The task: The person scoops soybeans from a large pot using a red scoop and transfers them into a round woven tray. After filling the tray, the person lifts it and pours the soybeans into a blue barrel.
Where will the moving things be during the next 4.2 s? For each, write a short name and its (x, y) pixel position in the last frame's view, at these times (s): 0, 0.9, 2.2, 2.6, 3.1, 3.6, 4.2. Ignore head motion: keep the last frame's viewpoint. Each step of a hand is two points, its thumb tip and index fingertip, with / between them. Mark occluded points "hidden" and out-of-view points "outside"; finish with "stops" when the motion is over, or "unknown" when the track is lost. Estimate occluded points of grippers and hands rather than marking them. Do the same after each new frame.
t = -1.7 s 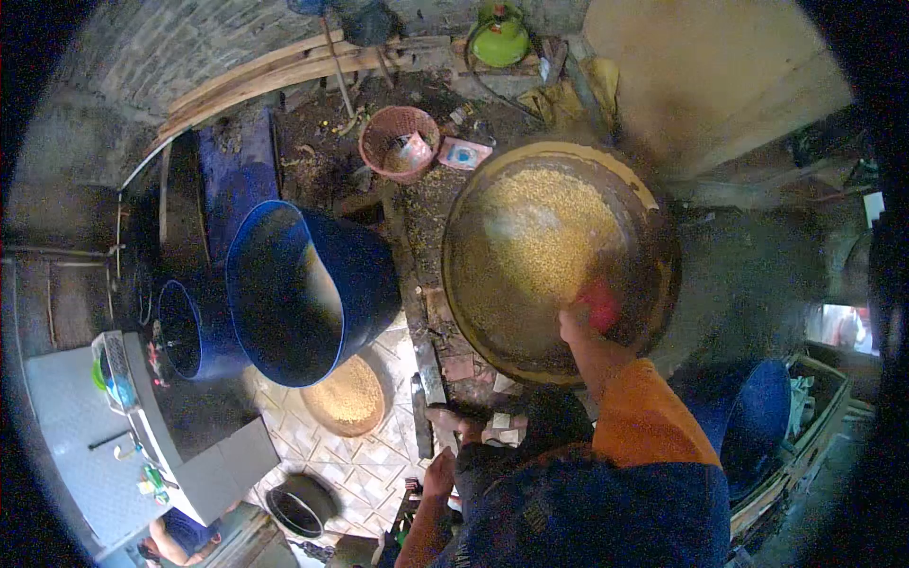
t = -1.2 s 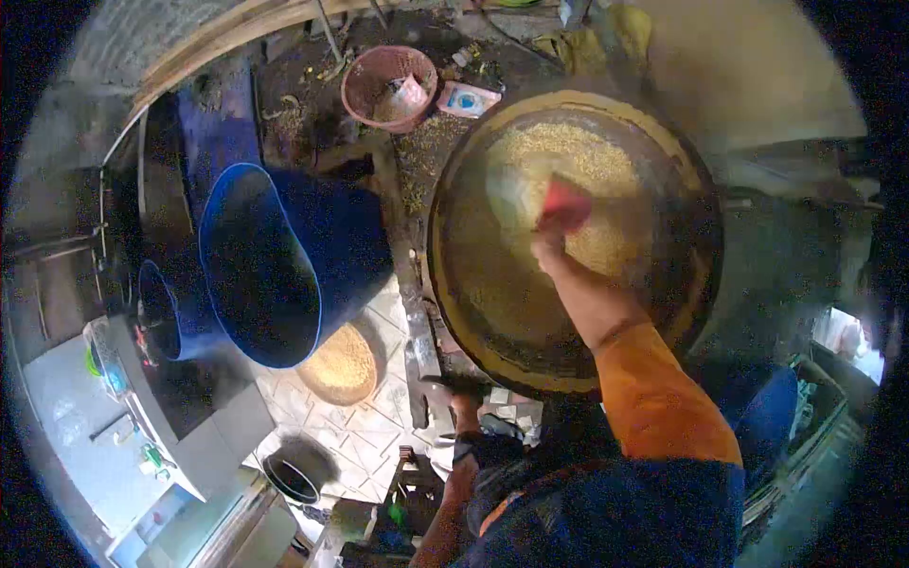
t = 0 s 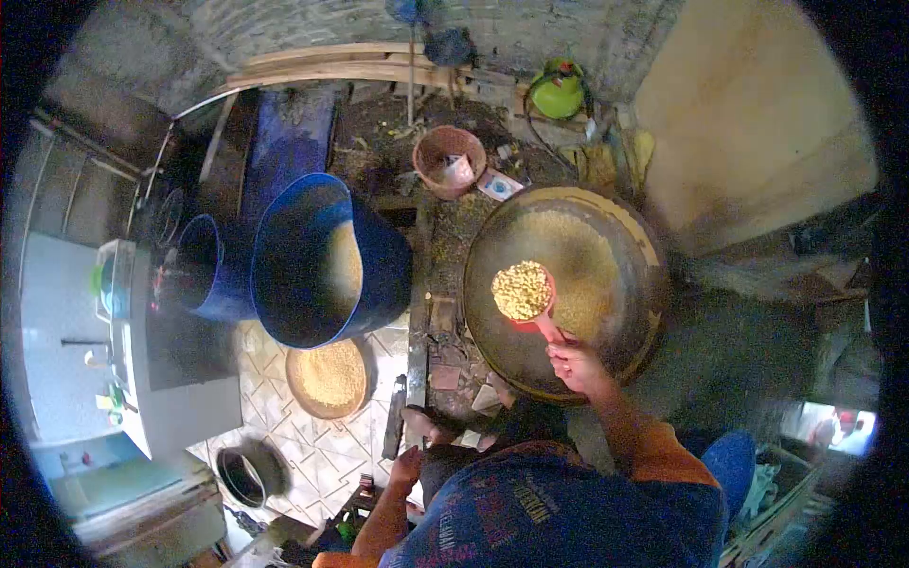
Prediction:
red plastic scoop: (525, 297) (285, 409) (217, 368) (347, 273) (600, 313) (522, 329) (513, 289)
left hand: (422, 451)/(418, 446) (368, 503)/(371, 498) (349, 498)/(353, 495) (361, 471)/(364, 466) (417, 451)/(418, 445) (442, 462)/(438, 457) (422, 458)/(426, 449)
right hand: (553, 344)/(550, 334) (314, 420)/(310, 414) (258, 392)/(243, 382) (367, 346)/(367, 321) (578, 326)/(580, 318) (502, 336)/(500, 339) (533, 328)/(535, 330)

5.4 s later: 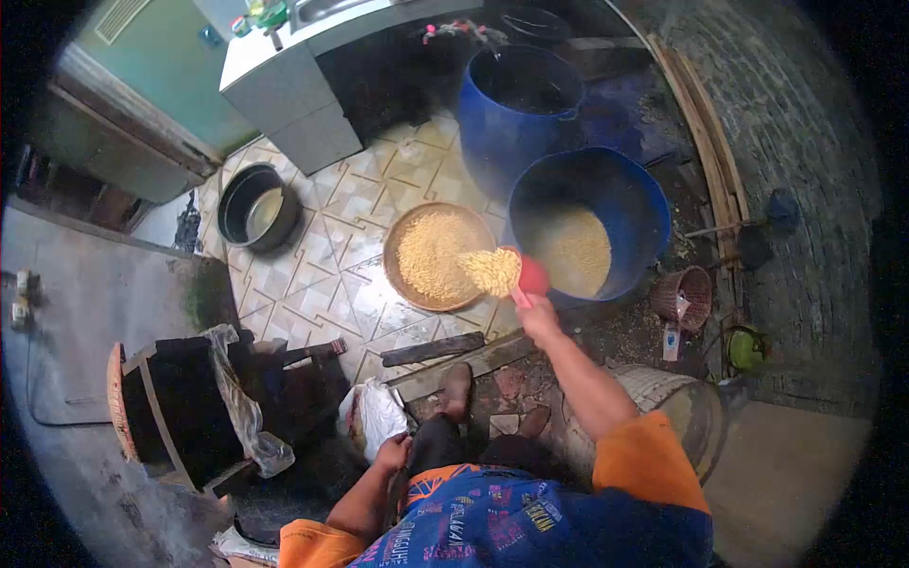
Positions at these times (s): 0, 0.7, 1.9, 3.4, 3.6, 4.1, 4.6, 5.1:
red plastic scoop: (521, 275) (477, 177) (643, 471) (695, 426) (646, 376) (516, 278) (490, 211) (489, 171)
left hand: (412, 434)/(407, 430) (405, 420)/(403, 417) (535, 453)/(530, 445) (461, 428)/(457, 421) (446, 430)/(441, 426) (396, 444)/(393, 441) (400, 427)/(399, 426) (392, 411)/(386, 408)
right hand: (520, 302)/(518, 296) (500, 235)/(498, 219) (645, 456)/(643, 456) (673, 476)/(677, 469) (642, 433)/(643, 421) (511, 301)/(509, 298) (499, 254)/(500, 246) (514, 232)/(511, 212)

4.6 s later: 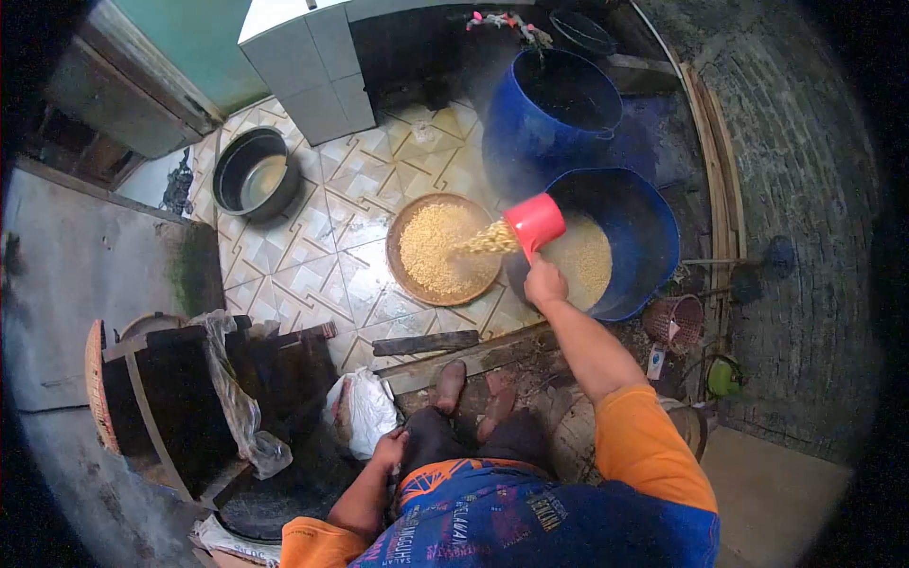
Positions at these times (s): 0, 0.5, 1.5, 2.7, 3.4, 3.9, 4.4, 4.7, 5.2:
red plastic scoop: (533, 224) (541, 185) (511, 217) (468, 149) (455, 149) (444, 158) (441, 163) (437, 205) (410, 385)
left hand: (405, 430)/(402, 428) (405, 417)/(396, 412) (326, 233)/(325, 234) (412, 23)/(411, 27) (537, 19)/(530, 21) (538, 30)/(540, 31) (460, 87)/(464, 90) (422, 107)/(421, 110) (428, 195)/(433, 193)
right hand: (536, 270)/(537, 261) (556, 251)/(555, 230) (502, 250)/(510, 238) (455, 161)/(452, 162) (426, 147)/(434, 155) (417, 144)/(420, 157) (411, 145)/(414, 158) (402, 187)/(408, 196) (387, 360)/(394, 372)

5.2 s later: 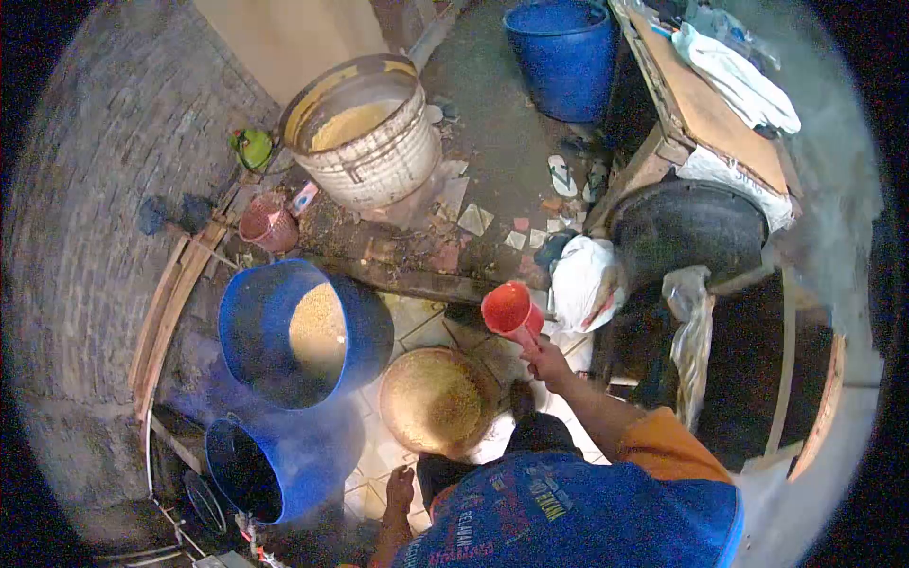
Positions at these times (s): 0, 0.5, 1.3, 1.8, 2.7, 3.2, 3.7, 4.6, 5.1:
red plastic scoop: (513, 312) (464, 130) (369, 78) (404, 141) (323, 133) (299, 99) (302, 203) (320, 405) (282, 405)
left hand: (411, 469)/(407, 467) (414, 403)/(417, 412) (370, 266)/(374, 270) (430, 222)/(433, 235) (405, 185)/(407, 197) (436, 201)/(439, 212) (474, 246)/(480, 254) (548, 268)/(551, 269) (535, 270)/(539, 271)
right hand: (522, 348)/(523, 332) (488, 168)/(483, 155) (379, 84)/(376, 88) (408, 156)/(411, 155) (347, 121)/(348, 122) (331, 76)/(324, 84) (324, 152)/(320, 169) (335, 370)/(334, 375) (314, 344)/(301, 363)

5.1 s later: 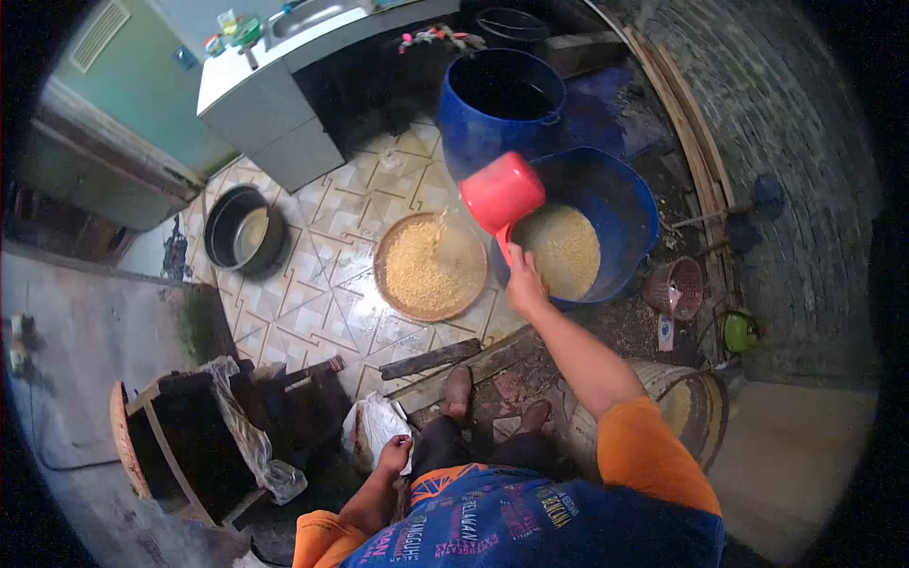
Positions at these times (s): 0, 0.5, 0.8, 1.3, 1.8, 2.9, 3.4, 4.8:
red plastic scoop: (501, 195) (723, 377) (653, 466) (653, 433) (654, 401) (709, 436) (688, 411) (469, 192)
left hand: (410, 437)/(408, 437) (457, 436)/(453, 436) (542, 436)/(534, 430) (508, 461)/(507, 456) (527, 455)/(526, 447) (511, 416)/(506, 414) (493, 429)/(486, 417) (405, 448)/(405, 448)
right hand: (518, 267)/(516, 244) (682, 412)/(697, 403) (649, 455)/(649, 455) (643, 421)/(646, 420) (641, 402)/(641, 403) (691, 468)/(692, 465) (676, 463)/(677, 451) (496, 249)/(493, 233)

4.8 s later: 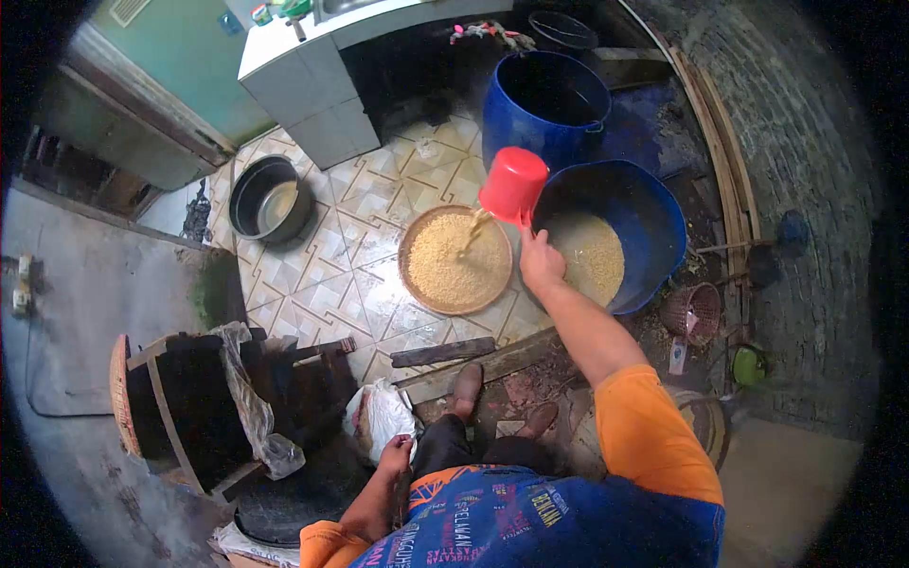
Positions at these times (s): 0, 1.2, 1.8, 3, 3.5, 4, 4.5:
red plastic scoop: (513, 186) (648, 484) (605, 441) (711, 448) (604, 335) (539, 251) (514, 198)
left hand: (411, 437)/(411, 437) (531, 438)/(533, 429) (510, 455)/(513, 453) (511, 432)/(505, 429) (444, 430)/(442, 428) (413, 439)/(414, 441) (418, 429)/(419, 430)
right hand: (533, 247)/(532, 231) (635, 479)/(637, 480) (598, 427)/(598, 429) (692, 493)/(694, 483) (617, 380)/(614, 369) (530, 275)/(531, 271) (529, 247)/(529, 234)

